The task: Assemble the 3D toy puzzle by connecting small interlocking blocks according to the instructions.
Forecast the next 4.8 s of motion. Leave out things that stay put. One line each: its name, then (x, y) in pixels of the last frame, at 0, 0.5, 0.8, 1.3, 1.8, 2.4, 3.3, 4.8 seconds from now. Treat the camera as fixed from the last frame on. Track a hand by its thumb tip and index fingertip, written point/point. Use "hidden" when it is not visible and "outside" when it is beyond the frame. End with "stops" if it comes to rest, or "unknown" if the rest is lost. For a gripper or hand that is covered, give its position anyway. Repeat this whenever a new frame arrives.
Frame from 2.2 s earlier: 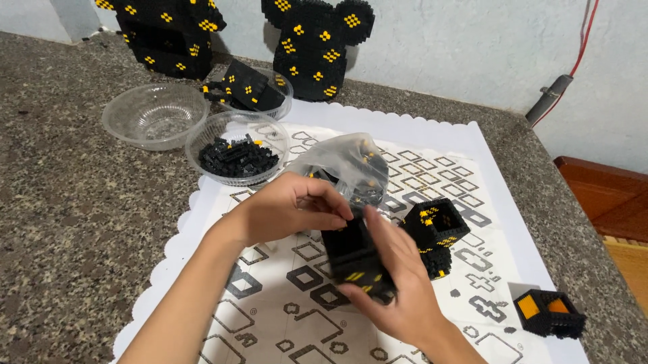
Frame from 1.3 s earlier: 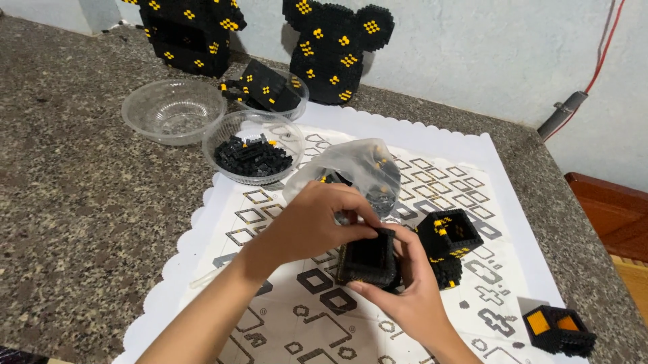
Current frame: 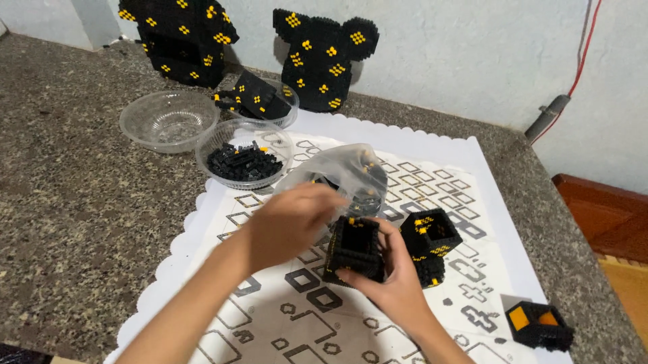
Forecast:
black and yellow hollow block assembly: (355, 251) (365, 266) (363, 263) (365, 266) (362, 264) stops
small white plastic hammer: (236, 249) (278, 225) (402, 210) (403, 233) (393, 227) (396, 239) (384, 240) hidden
left hand: (332, 209)/(346, 204) (273, 237)/(276, 234) (349, 205)/(406, 155) (354, 233)/(401, 195) (365, 221)/(400, 185) (375, 223)/(401, 207) (384, 226)/(382, 232) (362, 227)/(395, 204)
right hand: (340, 273)/(363, 221) (354, 282)/(383, 212) (355, 282)/(369, 218) (354, 280)/(361, 237) (353, 278)/(361, 230) stops

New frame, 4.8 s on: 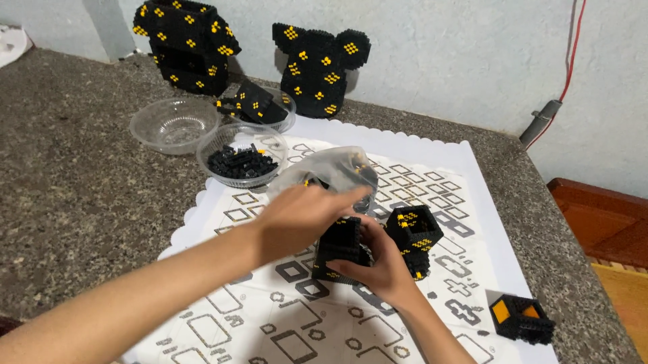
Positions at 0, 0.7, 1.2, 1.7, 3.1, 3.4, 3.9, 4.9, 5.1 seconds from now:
black and yellow hollow block assembly: (340, 251) (342, 249) (342, 241) (341, 241) (345, 235) (346, 235) stops
left hand: (338, 211)/(369, 192) (297, 185)/(323, 181) (283, 192)/(312, 176) (301, 184)/(310, 192) (348, 211)/(345, 208) (347, 212)/(345, 209) (344, 204)/(345, 206) stops
right hand: (330, 262)/(340, 218) (331, 264)/(342, 222) (334, 258)/(344, 215) (333, 259)/(342, 216) (331, 256)/(354, 208) stops

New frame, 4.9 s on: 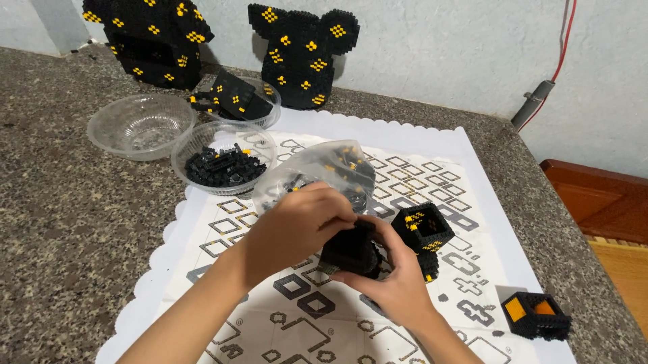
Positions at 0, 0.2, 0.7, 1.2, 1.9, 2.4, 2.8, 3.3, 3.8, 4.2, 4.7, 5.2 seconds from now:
black and yellow hollow block assembly: (352, 251) (352, 250) (352, 250) (351, 250) (353, 250) (352, 261) (366, 274) (365, 274) (366, 275) (365, 278) (359, 273) (357, 274)
small white plastic hammer: hidden hidden hidden hidden hidden hidden (257, 269) (370, 205) (383, 203) (372, 214) (374, 217) (368, 233)
left hand: (348, 220)/(347, 221) (345, 218)/(346, 223) (344, 217)/(345, 223) (340, 218)/(345, 222) (339, 231)/(351, 228) (343, 221)/(350, 233) (252, 290)/(246, 284) (354, 216)/(383, 166) (363, 213)/(390, 163) (364, 216)/(390, 172) (357, 212)/(386, 184) (348, 228)/(379, 202)
right hand: (335, 274)/(354, 220) (334, 274)/(353, 220) (335, 275)/(355, 221) (334, 275)/(353, 220) (335, 277)/(353, 218) (344, 275)/(358, 213) (354, 297)/(368, 216) (357, 295)/(368, 216) (358, 296)/(367, 219) (355, 298)/(364, 224) (346, 296)/(358, 221) (344, 298)/(356, 223)

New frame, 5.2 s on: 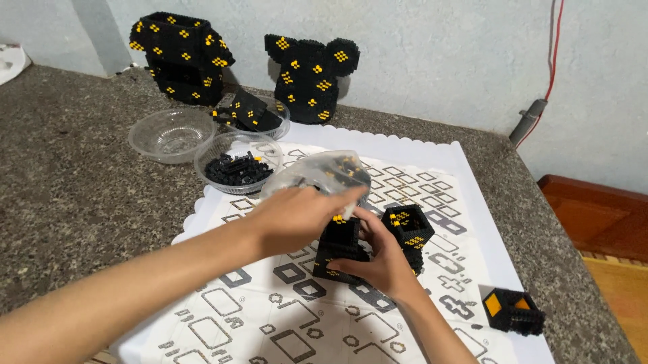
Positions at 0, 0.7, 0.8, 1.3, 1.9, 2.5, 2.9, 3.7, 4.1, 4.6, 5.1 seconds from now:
small white plastic hammer: (346, 209) (350, 205) (349, 197) (338, 205) (339, 206) (344, 183) (342, 199) (342, 207) (349, 185) (348, 200) (342, 202)
left hand: (329, 202)/(358, 186) (336, 202)/(368, 186) (337, 195)/(363, 175) (327, 200)/(355, 186) (331, 202)/(358, 190) (331, 195)/(359, 171) (337, 198)/(359, 184) (313, 209)/(360, 188) (341, 187)/(363, 162) (350, 206)/(362, 188) (338, 203)/(353, 195)

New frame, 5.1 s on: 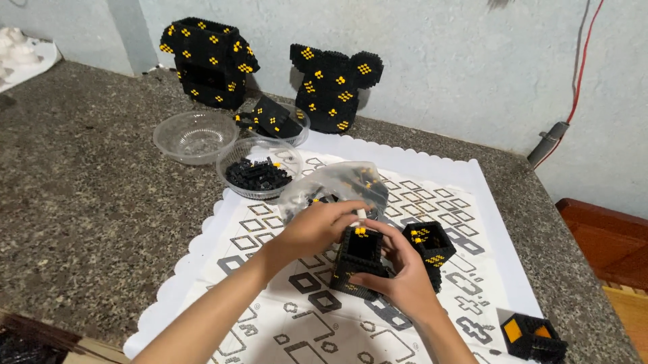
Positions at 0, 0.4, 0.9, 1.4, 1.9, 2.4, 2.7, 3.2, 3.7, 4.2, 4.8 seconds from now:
black and yellow hollow block assembly: (359, 263) (352, 262) (351, 260) (354, 259) (349, 255) stops
small white plastic hammer: (358, 214) (323, 206) (292, 184) (291, 200) (302, 200) (307, 208) (307, 204) hidden hidden hidden hidden
left hand: (354, 215)/(369, 208) (333, 203)/(345, 205) (314, 189)/(305, 193) (312, 208)/(293, 218) (317, 201)/(308, 204) (309, 215)/(330, 216) (309, 204)/(323, 212) (316, 210)/(324, 200) (314, 210)/(322, 210) (317, 213)/(324, 191) (294, 202)/(323, 192)

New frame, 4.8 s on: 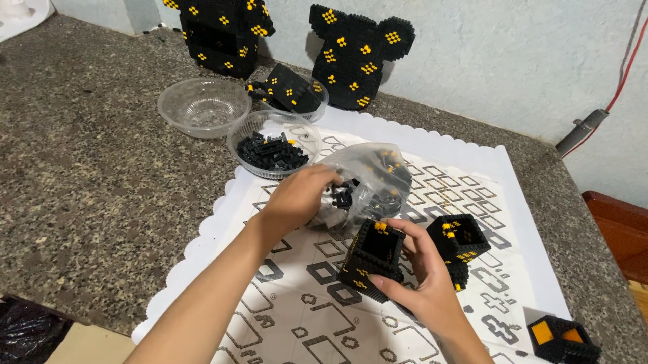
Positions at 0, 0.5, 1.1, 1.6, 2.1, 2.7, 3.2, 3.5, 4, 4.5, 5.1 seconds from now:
black and yellow hollow block assembly: (372, 260) (374, 260) (374, 261) (375, 261) (374, 261) (381, 259) (382, 259) (383, 258) (387, 258) stops
small white plastic hammer: hidden (321, 203) (293, 213) (266, 224) stops
tiny yellow brick: hidden hidden hidden (335, 212) (355, 217) (388, 224) (389, 225) (390, 226) (390, 229) stops
left hand: (308, 190)/(339, 181) (325, 210)/(327, 199) (327, 216)/(336, 211) (309, 214)/(333, 205) (323, 208)/(330, 213) (384, 223)/(394, 212) (387, 224)/(393, 220) (386, 225)/(395, 223) (385, 228)/(391, 222) (384, 232)/(389, 224) (387, 233)/(384, 235)
right hand: (373, 277)/(388, 225) (375, 276)/(387, 224) (374, 277)/(387, 225) (374, 277)/(388, 225) (374, 278)/(387, 224) (382, 276)/(393, 223) (381, 278)/(394, 223) (381, 280)/(397, 223) (383, 282)/(401, 224) stops

